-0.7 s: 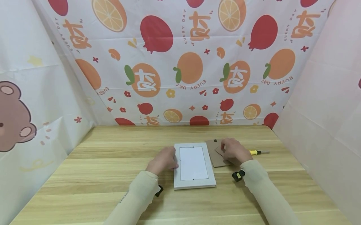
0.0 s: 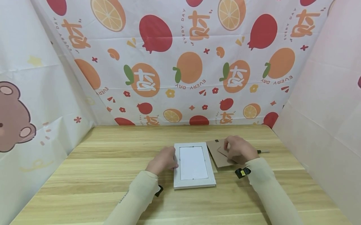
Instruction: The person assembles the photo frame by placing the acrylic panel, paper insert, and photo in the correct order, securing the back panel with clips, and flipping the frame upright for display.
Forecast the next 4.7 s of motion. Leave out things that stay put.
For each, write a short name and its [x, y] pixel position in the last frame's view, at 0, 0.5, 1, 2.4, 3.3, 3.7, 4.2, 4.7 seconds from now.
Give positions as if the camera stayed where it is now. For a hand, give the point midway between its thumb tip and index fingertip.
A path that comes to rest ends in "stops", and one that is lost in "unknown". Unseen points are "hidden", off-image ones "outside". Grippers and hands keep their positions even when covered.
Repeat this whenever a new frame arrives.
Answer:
brown cardboard back panel with stand: [222, 154] [217, 153] [206, 158] [194, 163] stops
right hand: [217, 155] [211, 155] [200, 160] [187, 166] stops

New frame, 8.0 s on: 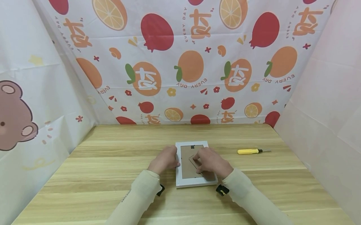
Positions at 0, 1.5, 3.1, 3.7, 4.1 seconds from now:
yellow-handled screwdriver: [253, 151] [253, 151] [250, 153] [234, 150] [228, 149]
right hand: [185, 167] [185, 165] [239, 152] [226, 152] [217, 153]

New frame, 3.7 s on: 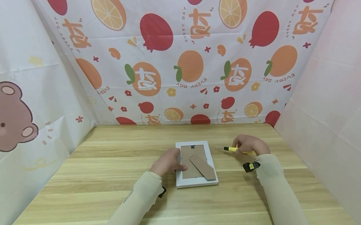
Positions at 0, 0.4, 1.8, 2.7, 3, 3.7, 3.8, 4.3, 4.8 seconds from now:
yellow-handled screwdriver: [234, 149] [228, 148] [223, 150] [219, 150] [218, 150] [219, 147] [218, 146] [210, 136] [205, 133]
right hand: [226, 152] [218, 153] [208, 156] [210, 152] [208, 154] [208, 156] [205, 154] [196, 144] [192, 140]

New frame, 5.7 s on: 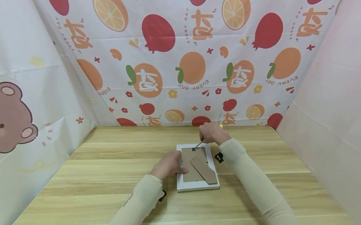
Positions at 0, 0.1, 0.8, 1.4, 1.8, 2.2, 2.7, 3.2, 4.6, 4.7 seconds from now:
yellow-handled screwdriver: [207, 136] [207, 136] [206, 137] [206, 137] [206, 138] [206, 138] [206, 139] [207, 138] [209, 166] [209, 166]
right hand: [194, 143] [194, 143] [195, 142] [195, 142] [195, 141] [195, 141] [194, 142] [196, 144] [199, 171] [200, 171]

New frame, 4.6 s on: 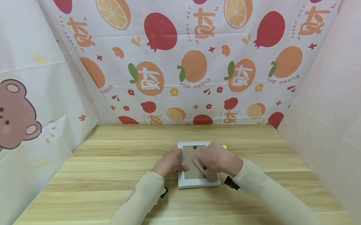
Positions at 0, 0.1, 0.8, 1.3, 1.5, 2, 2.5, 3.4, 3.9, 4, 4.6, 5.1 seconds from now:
yellow-handled screwdriver: [210, 163] [210, 163] [209, 165] [208, 165] [206, 164] [207, 164] [207, 164] [199, 158] stops
right hand: [200, 169] [201, 169] [199, 168] [195, 170] [193, 171] [196, 169] [195, 169] [192, 168] stops

